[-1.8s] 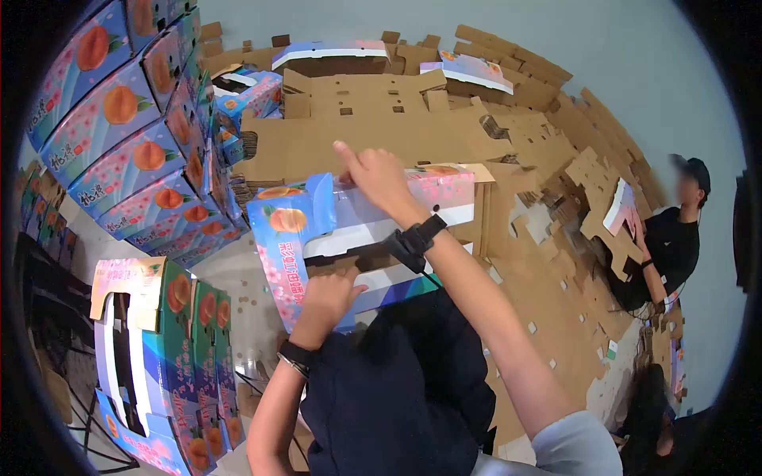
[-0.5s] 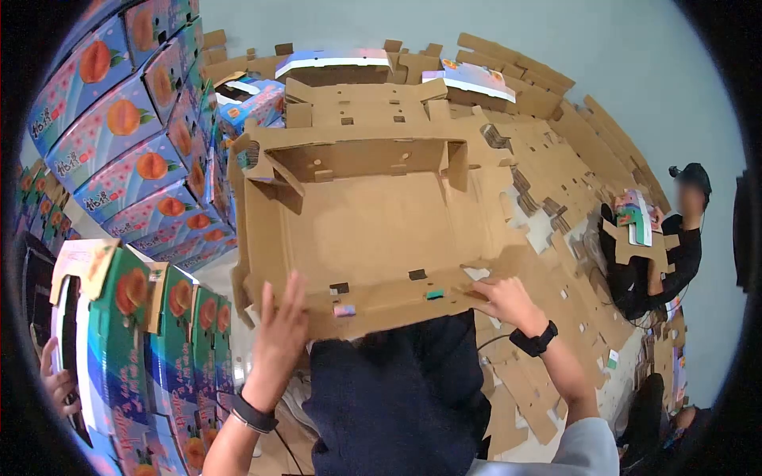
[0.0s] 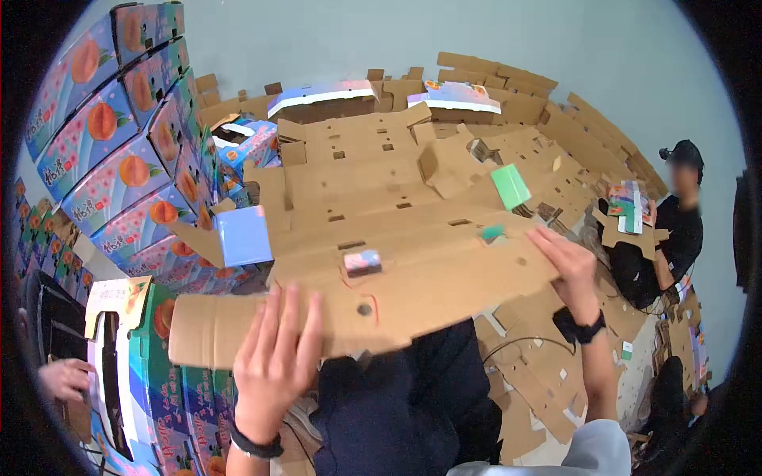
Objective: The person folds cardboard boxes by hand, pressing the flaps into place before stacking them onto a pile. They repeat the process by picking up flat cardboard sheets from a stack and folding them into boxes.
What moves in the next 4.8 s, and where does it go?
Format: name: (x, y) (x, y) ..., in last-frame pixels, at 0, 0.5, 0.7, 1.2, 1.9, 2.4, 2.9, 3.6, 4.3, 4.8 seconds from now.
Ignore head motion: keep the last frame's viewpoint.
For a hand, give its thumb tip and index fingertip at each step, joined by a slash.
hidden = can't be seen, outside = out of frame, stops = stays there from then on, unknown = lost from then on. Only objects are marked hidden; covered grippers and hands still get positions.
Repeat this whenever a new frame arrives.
peach-print cardboard box: (363, 232) (395, 153) (404, 42) (376, 185) (367, 188) (375, 182) stops
left hand: (303, 328)/(311, 300) (299, 100)/(326, 64) outside (337, 266)/(347, 240) (332, 286)/(322, 252) (333, 306)/(316, 271) (268, 405)/(264, 386) (311, 345)/(317, 333) unknown
right hand: (547, 261)/(534, 237) (573, 135)/(561, 103) (622, 104)/(631, 69) (485, 236)/(471, 220) (455, 252)/(452, 228) (419, 279)/(413, 259) (369, 248)/(366, 240) (360, 250)/(363, 245) (453, 309)/(439, 314) (500, 377)/(467, 411)

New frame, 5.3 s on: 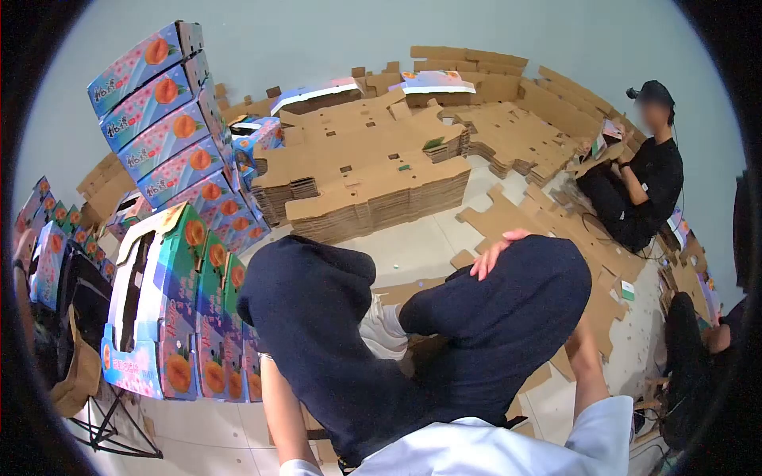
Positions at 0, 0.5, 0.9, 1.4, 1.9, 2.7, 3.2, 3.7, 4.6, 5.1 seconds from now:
peach-print cardboard box: (152, 303) (152, 303) (152, 303) (152, 303) (152, 303) (130, 269) (115, 288) (260, 160) (361, 198) (345, 191)
right hand: (509, 236)/(489, 271) (534, 244)/(517, 283) (532, 234)/(510, 267) (537, 217)/(519, 241) (502, 198)/(492, 208) (374, 214)/(372, 213) (382, 232)/(378, 232) (371, 132)/(369, 123) (408, 216)/(402, 205) (397, 191)/(382, 170)

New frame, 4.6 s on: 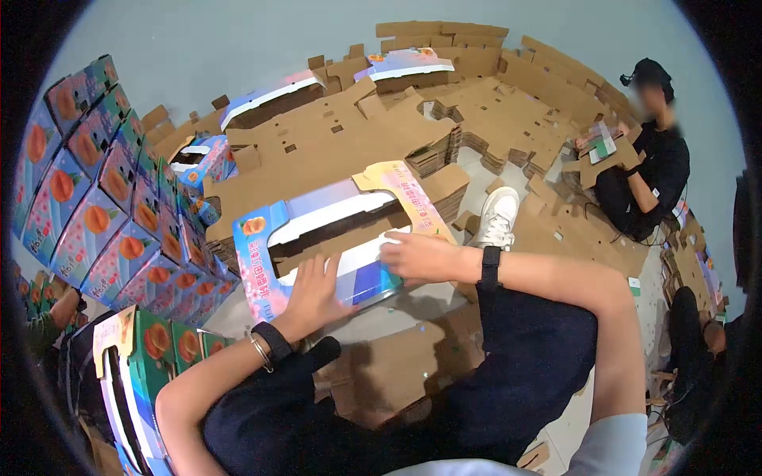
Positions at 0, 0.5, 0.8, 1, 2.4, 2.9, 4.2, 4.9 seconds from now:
peach-print cardboard box: (339, 242) (318, 242) (321, 251) (330, 260) (358, 275) (358, 265) (358, 262) (367, 252)
left hand: (353, 308)/(337, 254) (346, 269)/(304, 236) (339, 262)/(335, 255) (340, 270)/(338, 262) (357, 297)/(354, 289) (355, 279)/(349, 290) (389, 283)/(368, 279) (383, 283)/(359, 278)
right hand: (405, 280)/(396, 267) (390, 266)/(366, 242) (372, 296)/(358, 274) (375, 319)/(370, 304) (382, 306)/(368, 293) (355, 293)/(362, 290) (315, 239)/(293, 206) (302, 186)/(313, 181)

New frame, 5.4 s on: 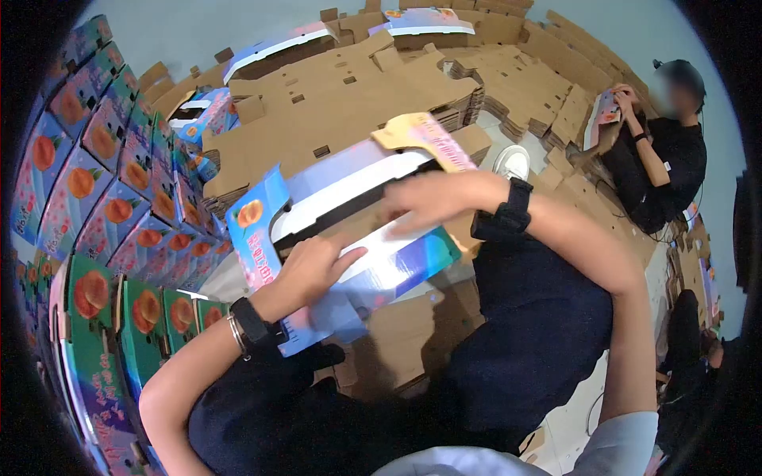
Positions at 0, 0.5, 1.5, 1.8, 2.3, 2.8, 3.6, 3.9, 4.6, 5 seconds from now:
peach-print cardboard box: (355, 226) (369, 219) (375, 236) (377, 252) (386, 247) (370, 246) (279, 63) (347, 60) (348, 95) (330, 45)
left hand: (364, 254)/(344, 254) (343, 306)/(320, 296) (341, 310)/(337, 286) (331, 308)/(335, 289) (319, 309)/(324, 287) (309, 290)/(307, 275) (85, 137)/(89, 127) (177, 158)/(189, 125) (250, 171)/(255, 158) (152, 116)/(163, 61)
right hand: (389, 233)/(384, 216) (430, 243)/(428, 215) (433, 161)/(423, 126) (443, 200)/(439, 186) (448, 184)/(456, 171) (431, 284)/(424, 263) (488, 2)/outside (490, 64)/(485, 57) (495, 116)/(484, 108) (529, 41)/(506, 4)

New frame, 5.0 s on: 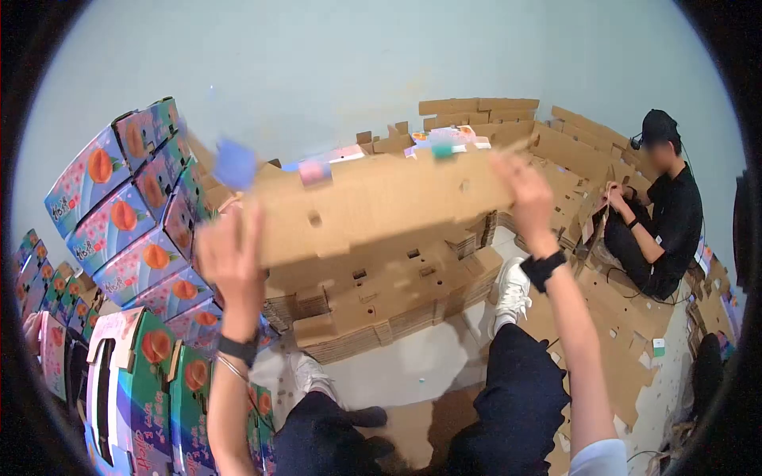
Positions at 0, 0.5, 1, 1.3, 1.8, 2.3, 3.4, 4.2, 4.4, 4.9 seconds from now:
peach-print cardboard box: (369, 202) (370, 236) (375, 243) stops
peach-print cardboard box: hidden hidden hidden hidden hidden (96, 360) (96, 360) (96, 360) (95, 390) (79, 386)
left hand: (244, 242)/(257, 208) (317, 321)/(301, 296) (335, 346)/(312, 316) (334, 347)/(309, 316) (346, 334)/(328, 308) (348, 340)/(330, 316) (370, 312)/(369, 298) (77, 394)/(62, 369) unknown
right hand: (514, 184)/(493, 160) (475, 275)/(474, 272) (456, 292)/(449, 282) (400, 335)/(398, 330) (400, 388)/(393, 384) (404, 400)/(398, 394) (435, 289)/(432, 281) (411, 395)/(408, 389) (411, 395)/(409, 392) (417, 384)/(414, 380)

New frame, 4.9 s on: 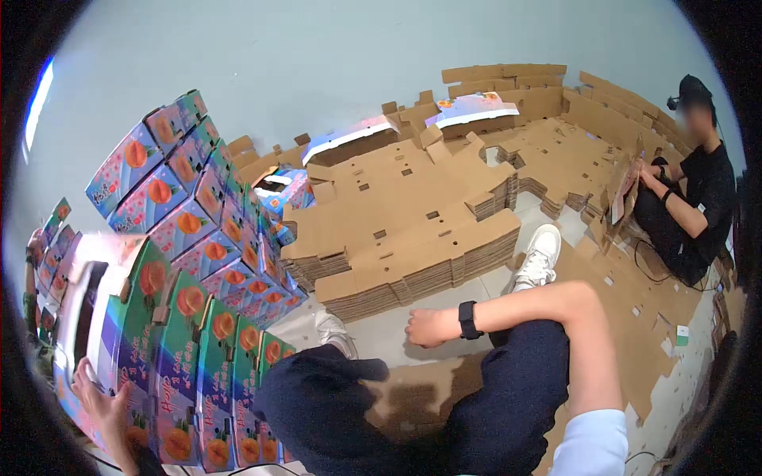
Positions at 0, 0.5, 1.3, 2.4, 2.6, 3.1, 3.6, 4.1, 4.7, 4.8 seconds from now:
peach-print cardboard box: (113, 339) (274, 183) (388, 250) (385, 284) (382, 284) (401, 292) (406, 299) (409, 301) stops
left hand: (117, 388)/(85, 362) (231, 318)/(176, 216) (372, 299)/(363, 266) (385, 351)/(395, 344) (391, 357)/(400, 343) (384, 349)/(398, 314) (379, 351)/(385, 333) (380, 354)/(377, 342) (377, 359)/(376, 357) (366, 357)/(365, 355)
right hand: (424, 342)/(423, 338) (408, 349)/(402, 346) (427, 272)/(409, 260) (395, 253)/(384, 234) (394, 237)/(388, 220) (413, 230)/(415, 227) (366, 299)/(349, 285) (379, 296)/(361, 282) (371, 289)/(380, 282) (395, 309)/(395, 302)

